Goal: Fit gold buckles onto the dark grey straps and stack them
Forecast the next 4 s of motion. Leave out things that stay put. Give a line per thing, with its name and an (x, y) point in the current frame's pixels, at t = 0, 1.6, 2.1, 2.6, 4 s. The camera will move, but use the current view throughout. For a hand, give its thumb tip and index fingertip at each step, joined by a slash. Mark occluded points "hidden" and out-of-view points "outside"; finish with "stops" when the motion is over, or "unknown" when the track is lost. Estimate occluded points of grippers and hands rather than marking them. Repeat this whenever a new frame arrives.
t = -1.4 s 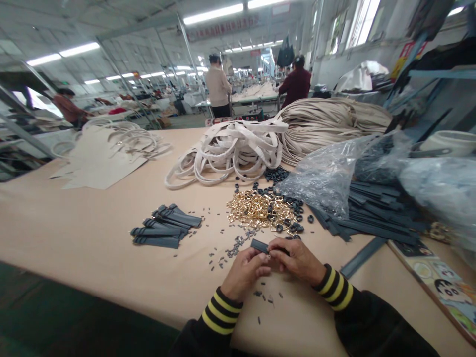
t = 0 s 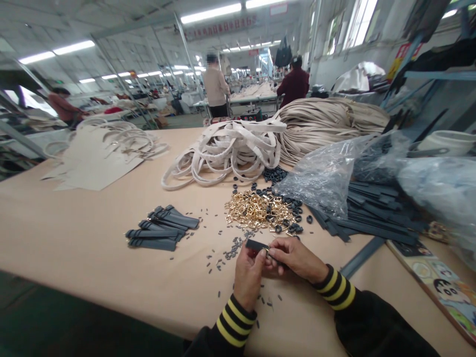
dark grey strap with gold buckle: (262, 248) (265, 267) hidden hidden (276, 252)
left hand: (265, 249)/(262, 247) (263, 264)/(264, 264) unknown
right hand: (269, 251)/(271, 260) (269, 270)/(269, 269) unknown

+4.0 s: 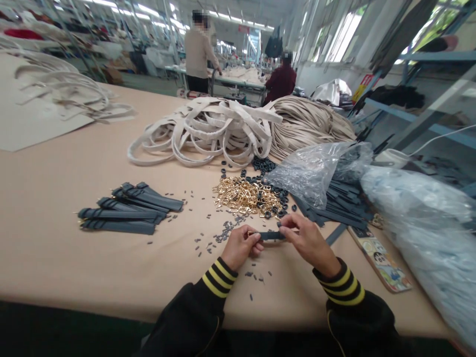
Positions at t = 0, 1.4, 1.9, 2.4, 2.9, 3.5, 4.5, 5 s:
dark grey strap with gold buckle: (271, 236) (283, 232) (277, 240) (277, 252) (275, 251) (270, 255) hidden hidden
dark grey strap: (335, 234) (335, 234) (335, 234) (335, 234) (335, 234) (335, 234) (328, 241) (318, 236)
left hand: (262, 235)/(259, 239) (265, 235)/(265, 239) (268, 240)/(264, 243) (274, 248)/(270, 250) stops
right hand: (281, 229)/(281, 230) (263, 239)/(259, 238) (287, 236)/(281, 228) (281, 255)/(282, 265) (276, 253)/(281, 264) (273, 255)/(281, 267) (336, 239)/(325, 232) (323, 234)/(314, 236)

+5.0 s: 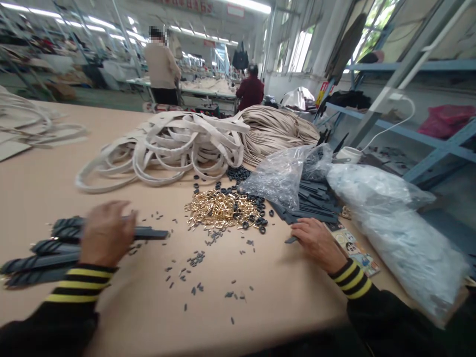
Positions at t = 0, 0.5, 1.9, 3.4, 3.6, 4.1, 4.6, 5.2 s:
dark grey strap: (295, 238) (244, 253) (265, 235) (246, 257) (250, 263) (247, 257) (261, 241) (260, 240)
left hand: (145, 216)/(138, 210) (233, 244)/(230, 248) (246, 253)/(247, 261) (236, 246)/(233, 243) (238, 249)/(241, 251) (240, 253)/(246, 259) (248, 231)/(248, 231) (242, 228)/(240, 233)
right hand: (299, 236)/(292, 238) (250, 261)/(246, 251) (269, 229)/(268, 223) (247, 259)/(246, 261) (243, 259)/(244, 261) (246, 260)/(248, 261) (261, 239)/(263, 247) (260, 240)/(258, 247)

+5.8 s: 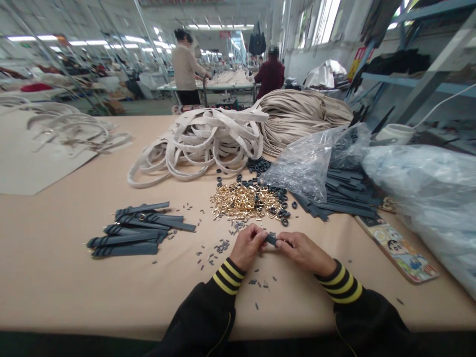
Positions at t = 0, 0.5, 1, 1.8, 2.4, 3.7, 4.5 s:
dark grey strap: (274, 241) (270, 239) (272, 241) (279, 229) (280, 227) (275, 246) (276, 240)
gold buckle: hidden hidden hidden (261, 213) (269, 232) (270, 242) (269, 242)
left hand: (268, 231)/(262, 238) (269, 231)/(264, 238) (264, 229)/(262, 242) (265, 216)/(263, 218) (269, 234)/(271, 234) (270, 235)/(273, 237) (271, 237)/(272, 243)
right hand: (278, 243)/(283, 253) (271, 240)/(272, 243) (275, 242)/(279, 252) (280, 232)/(279, 237) (274, 233)/(274, 235) (279, 248)/(272, 251) (275, 247)/(270, 246)

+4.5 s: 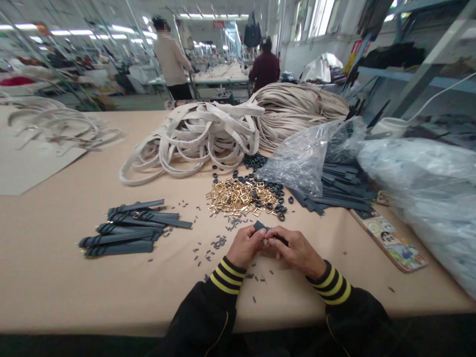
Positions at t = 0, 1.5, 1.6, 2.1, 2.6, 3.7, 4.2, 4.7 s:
dark grey strap: (272, 235) (267, 232) (267, 232) (280, 248) (277, 239) (278, 245) (278, 240) (281, 235)
left hand: (267, 232)/(268, 238) (271, 234)/(268, 237) (272, 234)/(267, 237) (270, 231)/(265, 232) (268, 233)/(269, 238) (274, 239)/(267, 241) (277, 238)/(273, 244) (272, 233)/(268, 240)
right hand: (272, 241)/(267, 241) (271, 234)/(275, 237) (271, 234)/(275, 236) (272, 237)/(277, 234) (275, 238)/(277, 241) (283, 248)/(284, 252) (280, 241)/(280, 245) (281, 217)/(281, 216)

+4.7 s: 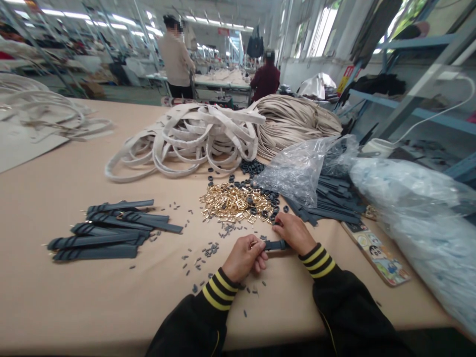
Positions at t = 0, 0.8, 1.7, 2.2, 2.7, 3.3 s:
small dark keeper loop: (275, 222) (270, 244) (269, 249) hidden hidden (285, 247)
right hand: (276, 226)/(276, 225) (274, 242)/(271, 243) (271, 248)/(270, 247) (267, 252)/(264, 247) (265, 259)/(261, 256) (292, 249)/(288, 242)

